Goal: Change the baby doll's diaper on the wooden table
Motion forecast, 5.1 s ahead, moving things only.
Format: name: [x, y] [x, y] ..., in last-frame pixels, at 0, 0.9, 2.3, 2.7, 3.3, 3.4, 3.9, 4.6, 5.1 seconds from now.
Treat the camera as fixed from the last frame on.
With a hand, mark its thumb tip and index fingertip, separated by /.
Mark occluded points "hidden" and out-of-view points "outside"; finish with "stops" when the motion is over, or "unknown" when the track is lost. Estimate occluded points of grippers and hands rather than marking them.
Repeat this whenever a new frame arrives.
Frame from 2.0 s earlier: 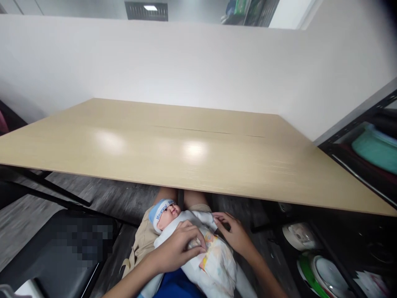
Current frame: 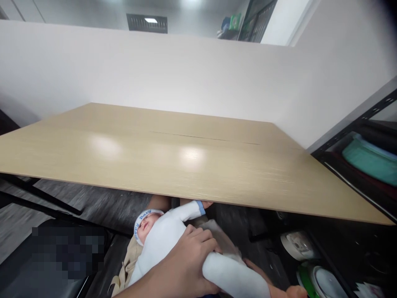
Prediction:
baby doll in white outfit and blue cap: [177, 247] [173, 253] [173, 257] [161, 263] [201, 206] [201, 201] [199, 174] [198, 137] [198, 132]
left hand: [222, 288]/[221, 258] [227, 280]/[217, 275] [165, 273]/[166, 265] [134, 246]/[138, 242] [175, 183]/[174, 175] [173, 180]/[171, 173] [174, 162]/[168, 157] [182, 132]/[173, 128] [176, 130]/[171, 125]

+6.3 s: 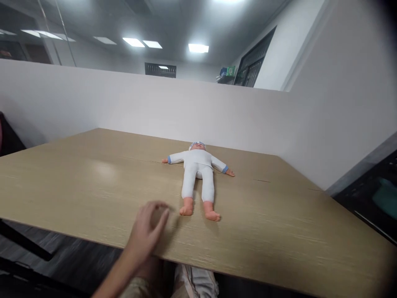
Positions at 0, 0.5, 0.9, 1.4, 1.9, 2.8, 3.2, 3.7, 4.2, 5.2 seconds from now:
baby doll in white outfit and blue cap: [198, 163] [198, 163] [198, 163] [198, 163] [198, 163] [199, 162] [197, 159] [199, 150] [196, 148] [198, 162]
white diaper with orange print: [197, 283] outside outside outside outside [198, 250] [195, 236] [194, 210] [194, 191] [195, 191]
left hand: [166, 216]/[167, 208] outside outside outside outside/[177, 285] [194, 205]/[212, 204] [213, 188]/[220, 187] [211, 157]/[216, 150] [209, 155]/[213, 147] [170, 196]/[181, 191]
right hand: [221, 277]/[220, 259] outside unknown

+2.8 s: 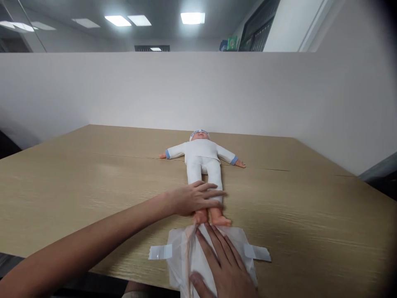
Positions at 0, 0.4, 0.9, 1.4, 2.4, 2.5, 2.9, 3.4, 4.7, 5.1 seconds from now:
baby doll in white outfit and blue cap: [202, 157] [199, 154] [201, 143] [197, 140] [201, 159] stops
white diaper with orange print: [208, 273] [203, 253] [201, 217] [199, 192] [199, 193] [199, 193] [199, 193] [201, 190] [198, 182] [197, 184]
left hand: [200, 209]/[222, 208] [223, 192]/[233, 189] [219, 152]/[225, 140] [215, 149]/[220, 138] [170, 201]/[182, 194] [170, 200]/[183, 195] [168, 200]/[185, 197] [189, 197]/[187, 194] [189, 161]/[187, 166] [188, 152]/[187, 154]
right hand: [195, 270]/[196, 232] [198, 241]/[195, 212] unknown

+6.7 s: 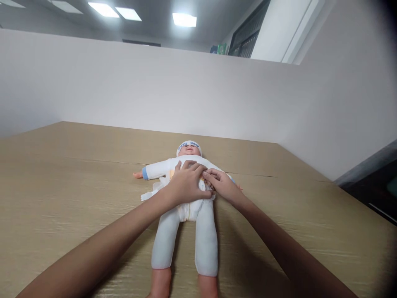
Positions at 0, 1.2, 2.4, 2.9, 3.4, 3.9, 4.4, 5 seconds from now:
white diaper with orange print: [189, 202] [187, 201] [188, 196] [189, 196] [190, 191] [189, 190] [189, 192] [188, 194]
left hand: [212, 193]/[209, 176] [158, 192]/[148, 192] [174, 170]/[171, 174] [183, 232]/[178, 233] [186, 208]/[172, 212] [184, 209]/[174, 212] [181, 207]/[170, 195] [182, 205]/[179, 202]
right hand: [202, 173]/[205, 180] [167, 182]/[168, 183] [184, 172]/[175, 159] [199, 233]/[198, 232] [194, 211]/[195, 211] [195, 220]/[193, 210] [199, 214]/[196, 207] [195, 220]/[195, 214]

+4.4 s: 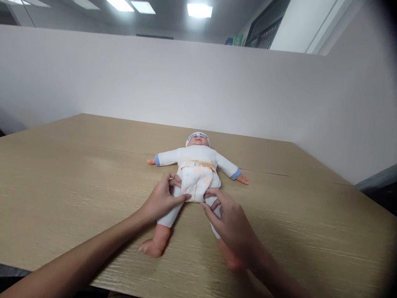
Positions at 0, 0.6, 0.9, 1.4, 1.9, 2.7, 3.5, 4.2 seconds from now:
left hand: [190, 195]/[180, 183] [191, 193]/[188, 190] [190, 188]/[188, 186] [191, 193]/[191, 191] [190, 185]/[190, 187] [173, 188]/[171, 180] [179, 166]/[174, 164] outside
right hand: [207, 203]/[204, 196] [202, 208]/[203, 202] [206, 197]/[215, 192] [209, 197]/[212, 198] [207, 195]/[210, 201] [229, 204]/[226, 196] [219, 169]/[221, 169] outside

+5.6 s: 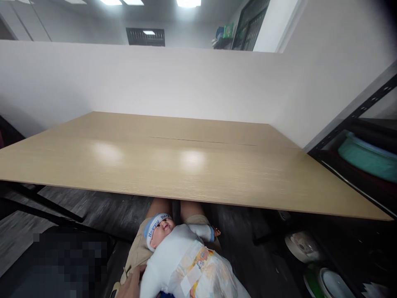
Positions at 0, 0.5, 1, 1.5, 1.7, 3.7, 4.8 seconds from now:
baby doll in white outfit and blue cap: hidden [194, 258] [190, 253] [188, 251] [191, 251] [173, 257] [168, 267]
white diaper with orange print: hidden [211, 275] [207, 272] [206, 272] [212, 270] [195, 212] [192, 210]

